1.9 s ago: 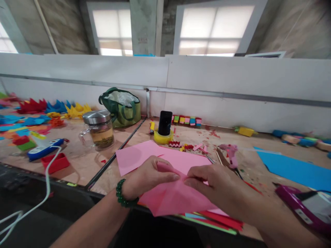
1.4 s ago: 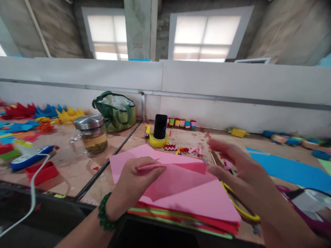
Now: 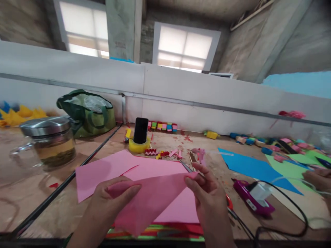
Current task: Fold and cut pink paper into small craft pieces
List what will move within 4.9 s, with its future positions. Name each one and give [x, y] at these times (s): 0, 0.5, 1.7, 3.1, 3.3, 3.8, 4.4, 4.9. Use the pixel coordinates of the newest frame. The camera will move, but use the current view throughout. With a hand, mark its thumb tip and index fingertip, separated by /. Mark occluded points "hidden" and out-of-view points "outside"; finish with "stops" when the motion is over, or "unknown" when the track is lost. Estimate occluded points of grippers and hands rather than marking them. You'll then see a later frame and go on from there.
folded pink paper sheet: [150, 198] [148, 200] [155, 210] [152, 210] [153, 210] [147, 214] [143, 217] [142, 214]
left hand: [142, 186]/[136, 193] [141, 187]/[134, 196] [142, 191]/[133, 201] [140, 188]/[134, 198] [139, 188]/[134, 199] [139, 192]/[128, 207] [136, 202]/[126, 214] [136, 198]/[128, 205]
right hand: [187, 176]/[194, 164] [192, 178]/[199, 165] [202, 180]/[211, 166] [185, 186]/[194, 167] [186, 187]/[196, 168] [191, 186]/[200, 168] [198, 188]/[207, 173] [200, 187]/[209, 172]

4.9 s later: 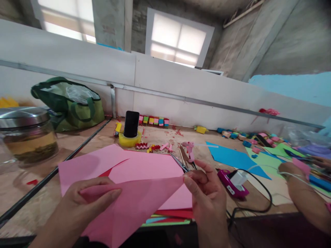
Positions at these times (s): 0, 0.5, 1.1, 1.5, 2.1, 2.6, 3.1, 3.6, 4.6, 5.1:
folded pink paper sheet: [130, 203] [135, 202] [137, 179] [136, 179] [132, 181] [138, 182] [135, 182] [134, 184] [132, 192] [132, 188]
left hand: [124, 189]/[116, 196] [129, 178]/[119, 191] [135, 164]/[125, 165] [134, 169]/[137, 161] [147, 179]/[160, 179] [158, 191]/[155, 189] [126, 215]/[132, 206] [96, 232]/[118, 209] [134, 176]/[129, 175] [137, 170]/[134, 170]
right hand: [186, 176]/[195, 162] [185, 176]/[196, 158] [169, 169]/[173, 159] [167, 172]/[169, 163] [168, 177]/[169, 163] [167, 177]/[169, 162] [168, 176]/[170, 161] [168, 175]/[172, 161] [146, 181]/[157, 179] [141, 167]/[145, 173]

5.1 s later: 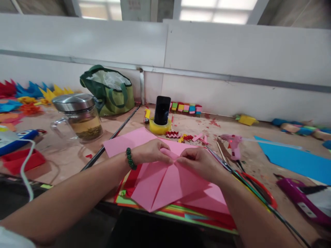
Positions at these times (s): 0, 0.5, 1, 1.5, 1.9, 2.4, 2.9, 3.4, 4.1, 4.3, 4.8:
folded pink paper sheet: [170, 180] [172, 176] [173, 173] [176, 171] [176, 172] [176, 172] [176, 172] [176, 172] [175, 172] stops
left hand: [175, 163]/[170, 161] [172, 163]/[177, 165] [172, 176]/[176, 170] [172, 181]/[175, 170] [170, 188]/[175, 170] [172, 179]/[174, 170] [170, 186]/[174, 170] [170, 186]/[174, 170] [170, 175]/[173, 171] stops
right hand: [178, 159]/[183, 166] [180, 157]/[180, 162] [186, 159]/[182, 156] [208, 183]/[194, 175] [207, 187]/[195, 177] [175, 180]/[192, 171] [175, 182]/[193, 170] [180, 182]/[195, 170] [196, 185]/[184, 187] [191, 197]/[173, 193] [185, 196]/[169, 195]

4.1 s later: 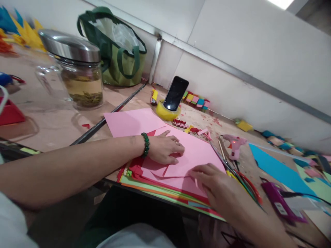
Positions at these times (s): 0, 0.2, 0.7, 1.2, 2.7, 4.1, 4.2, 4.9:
folded pink paper sheet: [182, 161] [182, 162] [181, 162] [182, 161] [179, 163] [180, 165] [177, 163] [172, 165]
left hand: [178, 163]/[180, 159] [178, 161]/[179, 160] [177, 161]/[179, 159] [177, 169]/[181, 158] [165, 177]/[184, 156] [162, 179]/[184, 156] [162, 179]/[184, 155] [153, 203]/[168, 180]
right hand: [204, 178]/[189, 176] [198, 188]/[179, 180] [193, 185]/[176, 182] [193, 184]/[177, 180] [205, 186]/[187, 181] [206, 167]/[215, 171] [197, 171]/[203, 173] [185, 179]/[193, 177]

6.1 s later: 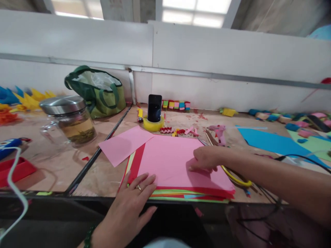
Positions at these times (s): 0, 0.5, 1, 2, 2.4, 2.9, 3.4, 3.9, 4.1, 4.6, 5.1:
folded pink paper sheet: [164, 167] [167, 168] [168, 166] [173, 164] [171, 170] [173, 164] stops
left hand: [149, 203]/[158, 185] [148, 202]/[159, 183] [148, 203]/[159, 184] [156, 161]/[164, 163] [154, 165]/[155, 169] [156, 162]/[160, 149] [156, 159]/[160, 144] [156, 159]/[159, 144] [156, 160]/[160, 145] [157, 160]/[160, 144] [155, 158]/[160, 143]
right hand: [188, 170]/[208, 172] [200, 167]/[215, 168] [193, 152]/[200, 151] [196, 162]/[183, 163] [190, 170]/[188, 170] [187, 167]/[189, 159] [186, 167]/[190, 162] [187, 166]/[189, 158] [188, 164]/[190, 157] [188, 166]/[190, 157] [186, 167]/[189, 156]

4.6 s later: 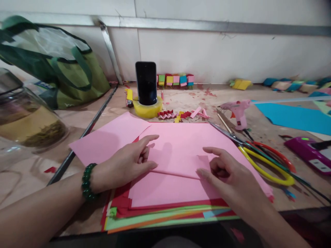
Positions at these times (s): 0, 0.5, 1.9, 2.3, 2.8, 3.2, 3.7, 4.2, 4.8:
left hand: [158, 162]/[160, 137] [155, 159]/[160, 135] [157, 161]/[162, 141] [155, 162]/[164, 145] [156, 171]/[172, 170] [158, 172]/[171, 170] [153, 176]/[169, 170] [147, 192]/[157, 176] [159, 199]/[157, 175]
right hand: [204, 166]/[204, 151] [201, 167]/[203, 150] [203, 166]/[203, 154] [202, 167]/[202, 152] [205, 165]/[205, 147] [188, 182]/[187, 187] [183, 187]/[177, 183] [220, 190]/[209, 192] [280, 172]/[269, 163]

